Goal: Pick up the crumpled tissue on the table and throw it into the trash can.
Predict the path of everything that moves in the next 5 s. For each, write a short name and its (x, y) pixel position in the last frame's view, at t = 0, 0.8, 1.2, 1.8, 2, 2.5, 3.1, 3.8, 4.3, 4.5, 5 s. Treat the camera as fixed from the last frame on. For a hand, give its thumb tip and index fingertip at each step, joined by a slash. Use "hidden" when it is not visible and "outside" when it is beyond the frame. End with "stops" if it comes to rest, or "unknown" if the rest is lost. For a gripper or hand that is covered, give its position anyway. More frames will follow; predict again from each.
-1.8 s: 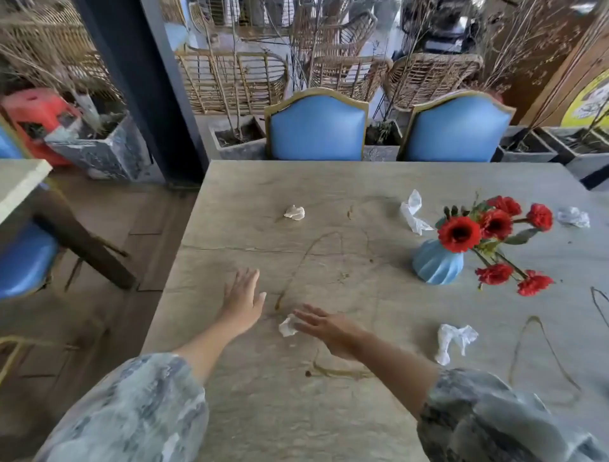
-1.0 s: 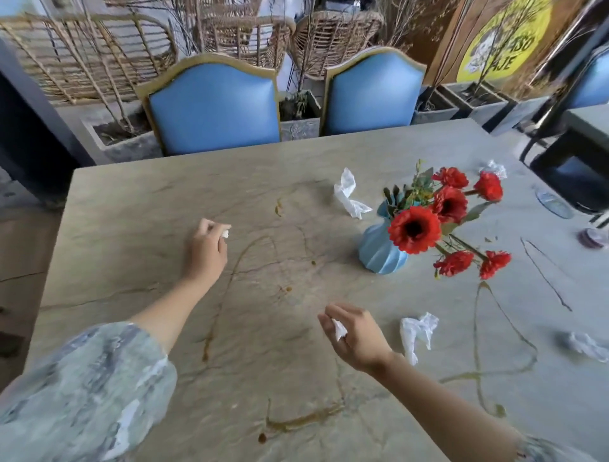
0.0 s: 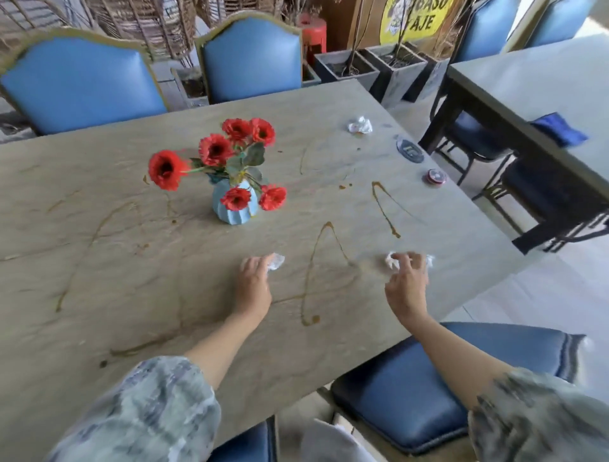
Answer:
crumpled white tissue: (274, 261) (294, 266) (381, 255) (525, 186) (508, 160) (445, 112) (412, 121) hidden hidden hidden hidden
crumpled white tissue: (360, 126) (360, 126) (360, 126) (360, 126) (360, 126) (360, 126) (360, 126) (364, 122) (336, 138) (321, 158) (291, 191)
left hand: (259, 280)/(268, 261) (295, 264)/(296, 247) (398, 249)/(399, 257) (537, 179)/(531, 177) (518, 156)/(516, 152) (451, 96)/(447, 121) (415, 117)/(406, 111) (369, 125)/(361, 117) (342, 121)/(339, 137) (327, 140)/(324, 157) (293, 181)/(283, 181)
right hand: (399, 279)/(393, 259) (422, 258)/(410, 239) (469, 250)/(470, 262) (602, 177)/outside (584, 144)/(586, 136) (525, 60)/(504, 90) (441, 64)/(431, 63) (375, 92)/(368, 94) (338, 108)/(326, 109) (316, 113)/(302, 117) (252, 150)/(224, 147)

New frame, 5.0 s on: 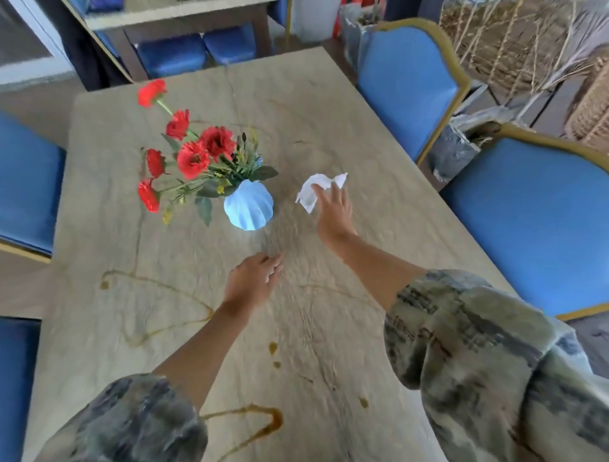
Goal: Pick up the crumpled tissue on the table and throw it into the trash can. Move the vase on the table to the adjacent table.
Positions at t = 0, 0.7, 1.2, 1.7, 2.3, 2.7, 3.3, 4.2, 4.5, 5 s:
crumpled white tissue: (272, 271) (274, 266) (352, 326) (359, 438) outside outside hidden hidden hidden hidden
crumpled white tissue: (319, 189) (310, 217) (422, 336) outside outside outside hidden hidden hidden hidden
left hand: (278, 268)/(280, 258) (280, 261)/(282, 254) (358, 331)/(348, 325) outside outside outside outside outside (56, 370)/(72, 326) (155, 262)/(166, 239)
right hand: (329, 219)/(317, 185) (314, 222)/(320, 218) (426, 362)/(421, 351) outside outside outside outside outside (129, 402)/(162, 350) (200, 268)/(231, 250)

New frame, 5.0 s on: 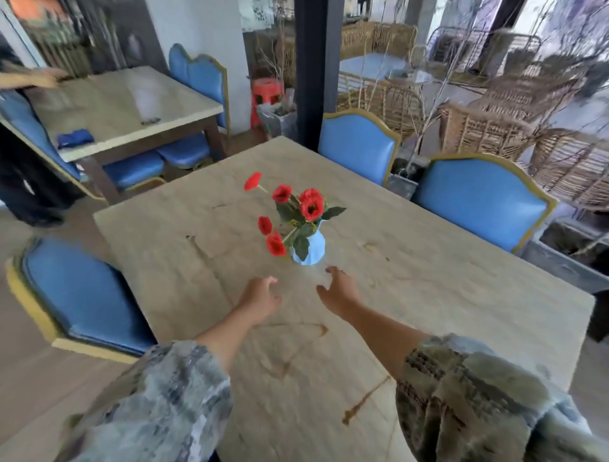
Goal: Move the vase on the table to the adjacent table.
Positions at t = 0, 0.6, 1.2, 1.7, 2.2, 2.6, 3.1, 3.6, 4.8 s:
blue vase with red flowers: (308, 245) (310, 247) (325, 240) (433, 251) outside outside outside outside outside
left hand: (280, 298)/(273, 282) (304, 287)/(279, 259) (308, 294)/(282, 259) (387, 318)/(361, 260) outside/(580, 347) outside outside outside outside
right hand: (319, 286)/(328, 269) (295, 257)/(320, 233) (307, 252)/(334, 231) (405, 269)/(447, 250) outside outside outside outside outside

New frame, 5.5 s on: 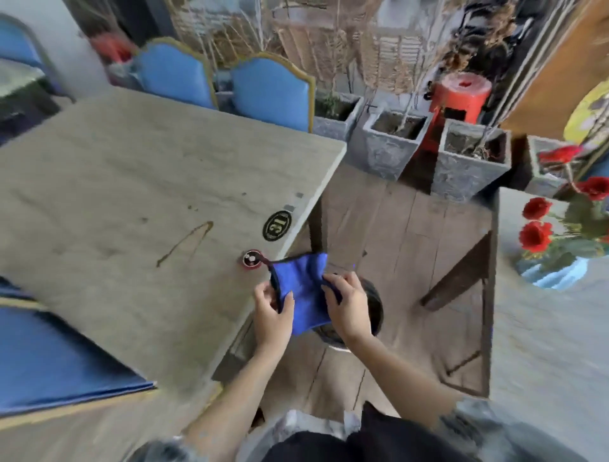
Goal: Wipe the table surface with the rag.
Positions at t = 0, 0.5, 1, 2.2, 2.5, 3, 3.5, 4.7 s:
blue rag: (302, 291) (175, 318) (192, 297) (176, 296) (178, 268) (192, 242) (167, 265) (189, 230)
left hand: (288, 296)/(274, 285) (154, 350)/(136, 335) (138, 333)/(127, 323) (128, 334)/(124, 318) (132, 332)/(119, 317) (136, 337)/(124, 331) (137, 333)/(128, 333) (139, 330)/(127, 330)
right hand: (328, 287)/(322, 277) (179, 311)/(189, 297) (190, 309)/(199, 294) (185, 314)/(179, 303) (176, 284)/(179, 270) (186, 252)/(184, 239) (176, 284)/(167, 278) (186, 246)/(183, 230)

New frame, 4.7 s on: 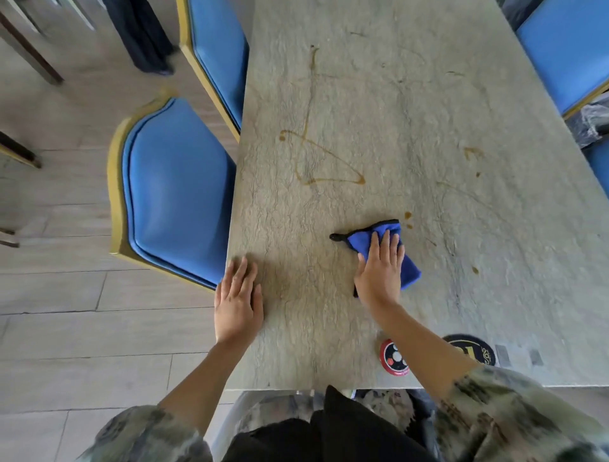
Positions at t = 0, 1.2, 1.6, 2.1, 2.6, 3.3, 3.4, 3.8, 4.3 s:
blue rag: (383, 253) (280, 276) (269, 283) (347, 318) (327, 337) (404, 282) (433, 289) (464, 303) (441, 333)
left hand: (255, 285)/(252, 267) (218, 334)/(219, 318) (222, 358)/(211, 331) (212, 373)/(208, 331) (232, 343)/(238, 305) (339, 336)/(334, 304) (350, 335)/(339, 304) (358, 334)/(339, 303) (360, 335)/(341, 304)
right hand: (362, 253)/(377, 235) (272, 293)/(262, 273) (247, 299)/(254, 275) (323, 326)/(333, 300) (306, 348)/(314, 319) (384, 291)/(389, 265) (411, 298)/(417, 271) (443, 314)/(444, 287) (429, 355)/(416, 330)

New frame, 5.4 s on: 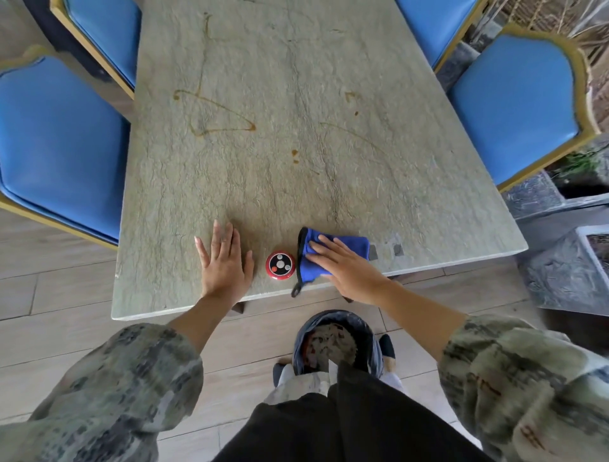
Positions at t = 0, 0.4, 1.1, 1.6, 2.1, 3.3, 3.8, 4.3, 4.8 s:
blue rag: (331, 255) (399, 234) (403, 243) (455, 221) (460, 216) (483, 194) (452, 187) (420, 199) (402, 200)
left hand: (248, 252)/(231, 233) (271, 242)/(262, 226) (356, 248)/(326, 230) (385, 239)/(348, 224) (384, 239)/(348, 224) (367, 227)/(331, 233) (363, 226)/(329, 237) (365, 223)/(329, 234) (355, 223)/(326, 237)
right hand: (328, 270)/(310, 249) (383, 241)/(383, 224) (389, 261)/(385, 238) (441, 230)/(439, 211) (446, 225)/(445, 207) (471, 200)/(463, 188) (450, 201)/(433, 186) (422, 217)/(404, 204) (412, 219)/(387, 209)

